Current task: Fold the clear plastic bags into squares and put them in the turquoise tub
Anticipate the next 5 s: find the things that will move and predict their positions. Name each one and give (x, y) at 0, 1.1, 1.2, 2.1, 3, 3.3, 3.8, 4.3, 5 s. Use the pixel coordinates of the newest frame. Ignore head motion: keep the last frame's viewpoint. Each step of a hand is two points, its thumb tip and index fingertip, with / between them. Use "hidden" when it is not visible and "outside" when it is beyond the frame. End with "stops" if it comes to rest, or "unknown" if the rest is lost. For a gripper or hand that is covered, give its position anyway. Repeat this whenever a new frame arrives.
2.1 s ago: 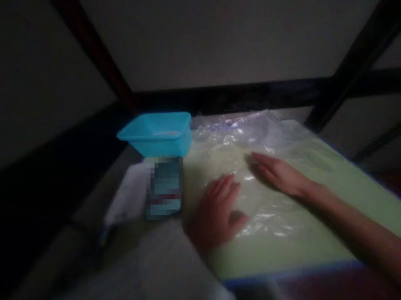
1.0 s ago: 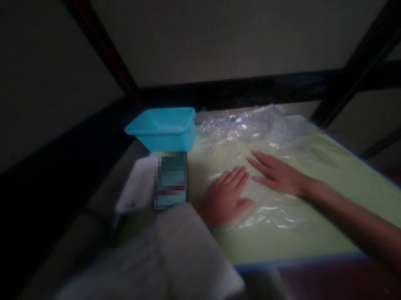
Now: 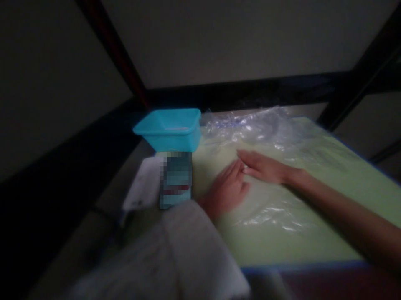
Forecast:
left hand: (248, 184)/(247, 167) (235, 188)/(229, 167) (235, 189)/(229, 167) (243, 184)/(233, 161) unknown
right hand: (243, 173)/(236, 156) (244, 172)/(238, 152) (246, 171)/(239, 151) (248, 168)/(241, 152) (252, 165)/(242, 150) (265, 173)/(256, 145) (291, 222)/(282, 179) stops

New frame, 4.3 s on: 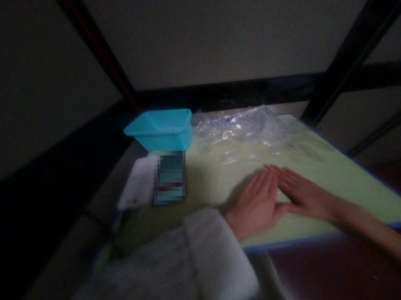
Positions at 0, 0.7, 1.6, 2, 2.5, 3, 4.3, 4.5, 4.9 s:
left hand: (292, 209)/(276, 176) (269, 206)/(259, 177) (248, 204)/(242, 178) unknown
right hand: (278, 212)/(268, 174) (277, 210)/(268, 173) (279, 182)/(272, 153) (260, 175)/(252, 154) (258, 175)/(252, 154) (258, 175)/(250, 155) (256, 167)/(250, 144) (235, 170)/(229, 150) (234, 168)/(227, 150)

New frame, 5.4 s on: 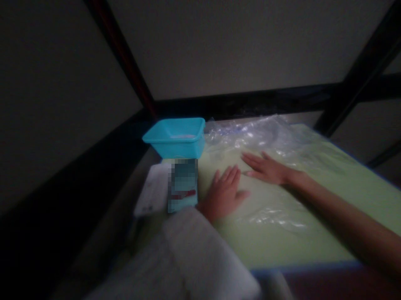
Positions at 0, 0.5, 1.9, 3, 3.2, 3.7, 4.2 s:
clear plastic bag: (255, 185) (255, 185) (259, 186) (266, 189) (268, 189) (283, 197) (261, 197)
left hand: (248, 194)/(241, 173) (237, 187)/(227, 169) (247, 208)/(245, 182) (244, 225)/(262, 202) (243, 216)/(264, 202) (247, 195)/(267, 220) (224, 177)/(226, 166)
right hand: (247, 176)/(239, 159) (250, 169)/(244, 153) (311, 241)/(289, 209) (321, 201)/(311, 204) (329, 189)/(327, 195) (315, 148)/(315, 150) (273, 155)/(276, 156)

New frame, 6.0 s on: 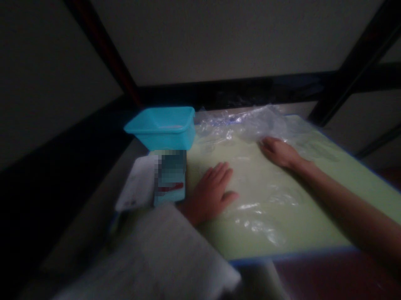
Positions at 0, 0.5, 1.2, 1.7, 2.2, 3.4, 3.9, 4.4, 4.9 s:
left hand: (236, 195)/(233, 172) (237, 186)/(230, 165) (252, 181)/(245, 162) (243, 180)/(237, 162) (227, 184)/(222, 164) (243, 195)/(240, 172) (242, 197)/(240, 173) (238, 193)/(236, 170) (274, 227)/(270, 193)
right hand: (262, 148)/(261, 148) (247, 163)/(242, 152) (249, 164)/(241, 152) (249, 163)/(243, 150) (250, 157)/(244, 146) (262, 214)/(238, 163) (270, 219)/(248, 174) (281, 263)/(260, 217) (282, 260)/(260, 221)

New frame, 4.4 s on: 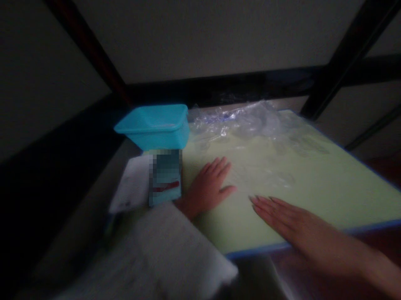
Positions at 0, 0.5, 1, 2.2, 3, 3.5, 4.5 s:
left hand: (233, 189)/(231, 167) (269, 219)/(265, 186) (231, 187)/(230, 167) (240, 187)/(242, 169) (263, 228)/(267, 197) (231, 203)/(237, 180) (233, 216)/(241, 186)
right hand: (277, 253)/(256, 211) (278, 250)/(255, 214) (279, 246)/(256, 212) (291, 216)/(281, 184) (290, 247)/(269, 219) (291, 244)/(270, 218) (290, 229)/(265, 222)

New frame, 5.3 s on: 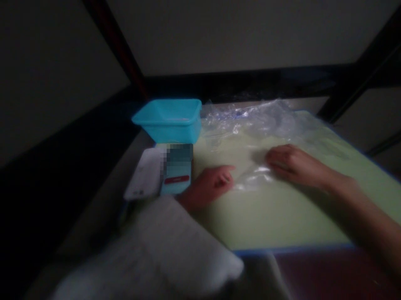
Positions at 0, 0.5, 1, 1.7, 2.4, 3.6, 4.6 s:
clear plastic bag: (250, 167) (245, 165) (241, 166) (245, 170) (246, 171) stops
left hand: (231, 185)/(236, 171) (216, 177)/(223, 166) (207, 180)/(216, 165) (242, 210)/(240, 179) (237, 188)/(234, 160) (230, 184)/(228, 165) unknown
right hand: (271, 166)/(268, 169) (268, 166)/(270, 169) (264, 171)/(261, 171) (256, 206)/(246, 167) (256, 183)/(248, 155) (256, 155)/(252, 145) (265, 151)/(261, 148)

